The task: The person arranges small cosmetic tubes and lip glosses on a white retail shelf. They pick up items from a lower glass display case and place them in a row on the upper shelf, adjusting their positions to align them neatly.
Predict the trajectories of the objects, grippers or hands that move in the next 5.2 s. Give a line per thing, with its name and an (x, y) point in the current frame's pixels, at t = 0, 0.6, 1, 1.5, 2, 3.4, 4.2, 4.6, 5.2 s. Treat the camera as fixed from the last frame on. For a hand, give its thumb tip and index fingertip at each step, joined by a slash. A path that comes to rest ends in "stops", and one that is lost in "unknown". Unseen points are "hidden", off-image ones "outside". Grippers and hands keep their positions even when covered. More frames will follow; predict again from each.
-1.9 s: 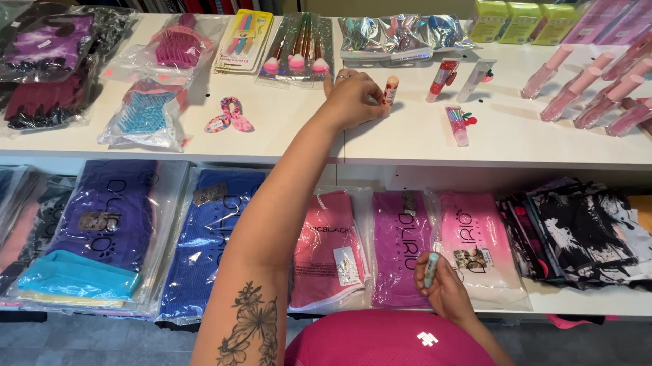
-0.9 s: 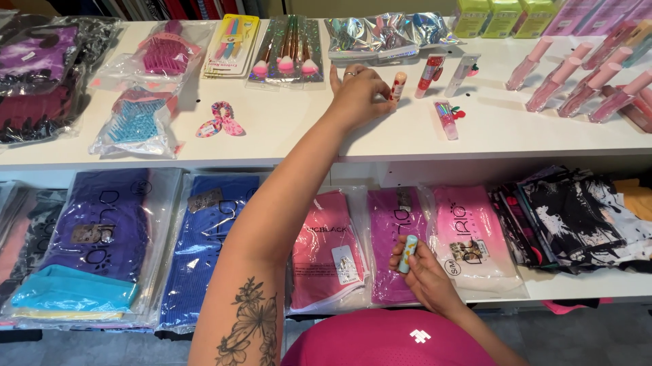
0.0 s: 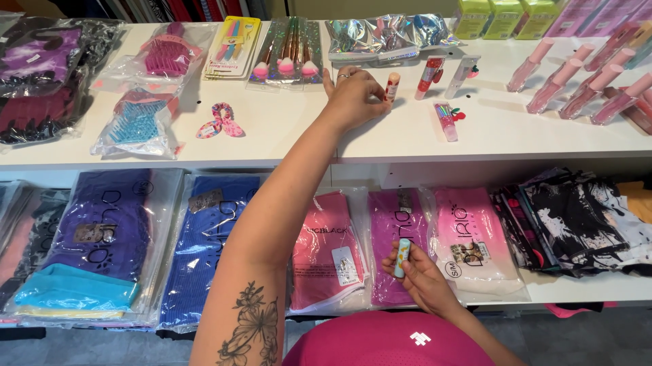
light blue lip balm tube: (401, 258) (413, 238) (417, 194) (392, 159) (370, 108) (371, 106) (354, 103) stops
left hand: (392, 108)/(387, 106) (395, 105)/(383, 86) (421, 194)/(419, 169) (398, 167)/(394, 152) (372, 117)/(369, 100) (365, 131)/(362, 88) (308, 315)/(292, 333) outside outside
right hand: (403, 263)/(394, 243) (412, 245)/(408, 224) (414, 205)/(429, 185) (398, 198)/(420, 165) (417, 215)/(424, 189) (415, 233)/(422, 207) (415, 292)/(408, 307) (358, 297)/(362, 315) outside

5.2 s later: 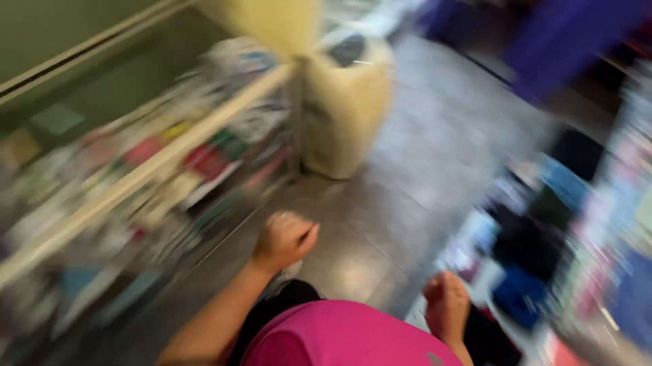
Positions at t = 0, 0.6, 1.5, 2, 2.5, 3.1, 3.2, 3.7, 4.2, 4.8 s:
light green lip balm tube: hidden (13, 180) (285, 279) outside outside outside outside outside outside outside
left hand: (317, 227)/(302, 239) (31, 191)/(27, 210) (288, 290)/(283, 275) outside outside outside outside outside outside outside
right hand: (438, 284)/(433, 290) (293, 228)/(286, 245) (298, 286)/(320, 270) outside outside outside outside outside outside outside

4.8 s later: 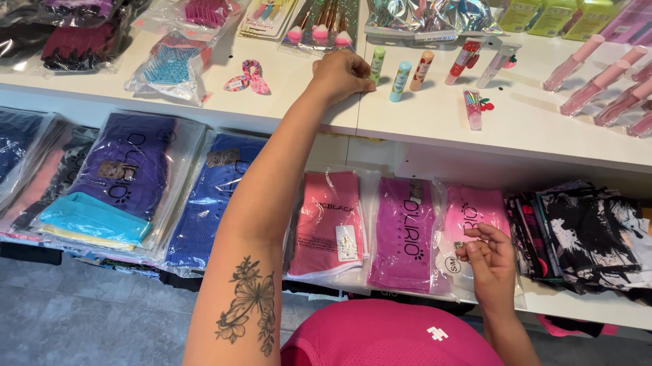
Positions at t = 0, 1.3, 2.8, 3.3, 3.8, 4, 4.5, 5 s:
light green lip balm tube: (376, 66) (377, 65) (365, 57) stops
left hand: (376, 89)/(367, 80) (373, 85)/(369, 81) (318, 53)/(326, 88) outside outside outside outside unknown
right hand: (471, 246)/(480, 228) (434, 252)/(432, 241) (450, 288)/(443, 282) (430, 308)/(426, 315) outside outside outside outside

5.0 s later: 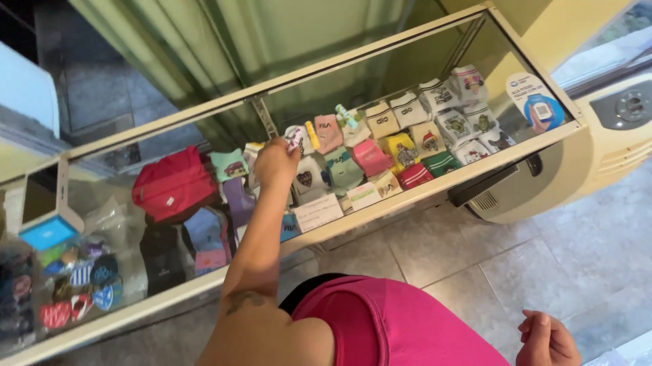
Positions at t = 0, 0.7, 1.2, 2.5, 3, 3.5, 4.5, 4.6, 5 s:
lavender lip balm tube: (293, 141) outside outside hidden hidden hidden hidden hidden hidden
left hand: (296, 148)/(287, 152) outside outside unknown
right hand: (545, 314)/(524, 313) outside outside outside outside outside outside outside outside

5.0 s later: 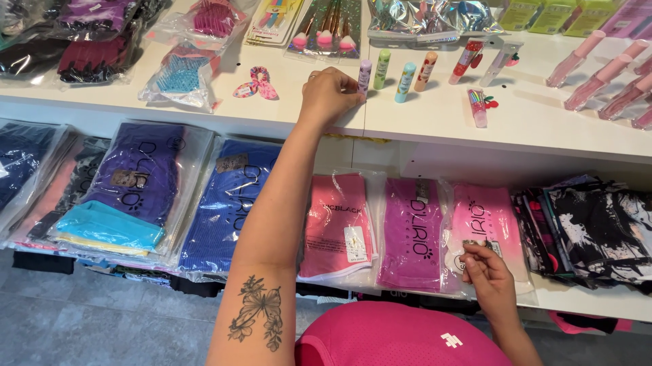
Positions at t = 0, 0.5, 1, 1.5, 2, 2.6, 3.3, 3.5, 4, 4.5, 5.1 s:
lavender lip balm tube: (364, 78) (364, 80) (352, 71) stops
yellow lip balm tube: hidden hidden hidden hidden hidden hidden hidden hidden outside outside (335, 141)
left hand: (365, 96)/(358, 91) (367, 100)/(358, 90) (331, 68)/(330, 107) (294, 300)/(282, 324) outside unknown
right hand: (468, 261)/(466, 246) (468, 264)/(467, 249) (479, 270)/(465, 265) (430, 283)/(419, 298) outside outside outside outside outside outside (399, 258)/(397, 220)

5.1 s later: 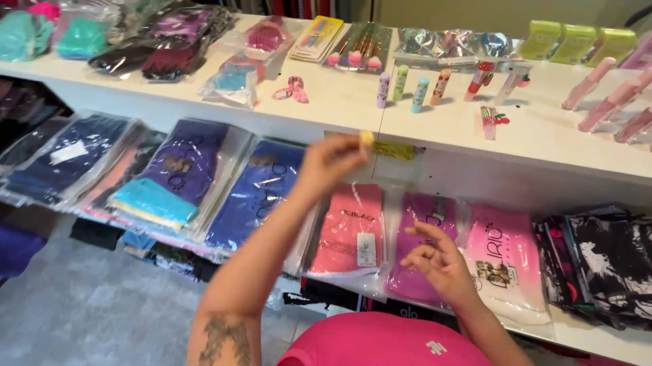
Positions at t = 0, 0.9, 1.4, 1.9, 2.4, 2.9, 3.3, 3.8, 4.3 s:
yellow lip balm tube: (365, 145) (371, 79) stops
left hand: (366, 158)/(365, 142) (371, 98)/(370, 68) (370, 98)/(369, 68) (370, 98)/(369, 68) (373, 101)/(367, 62) (342, 75)/(349, 65) (337, 75)/(343, 68) stops
right hand: (413, 259)/(415, 224) (452, 235)/(455, 213) (449, 233)/(451, 212) (448, 234)/(452, 213) (448, 239)/(451, 218) (455, 235)/(456, 217) (430, 82)/(434, 73) (400, 76)/(404, 70) (403, 81)/(406, 73)

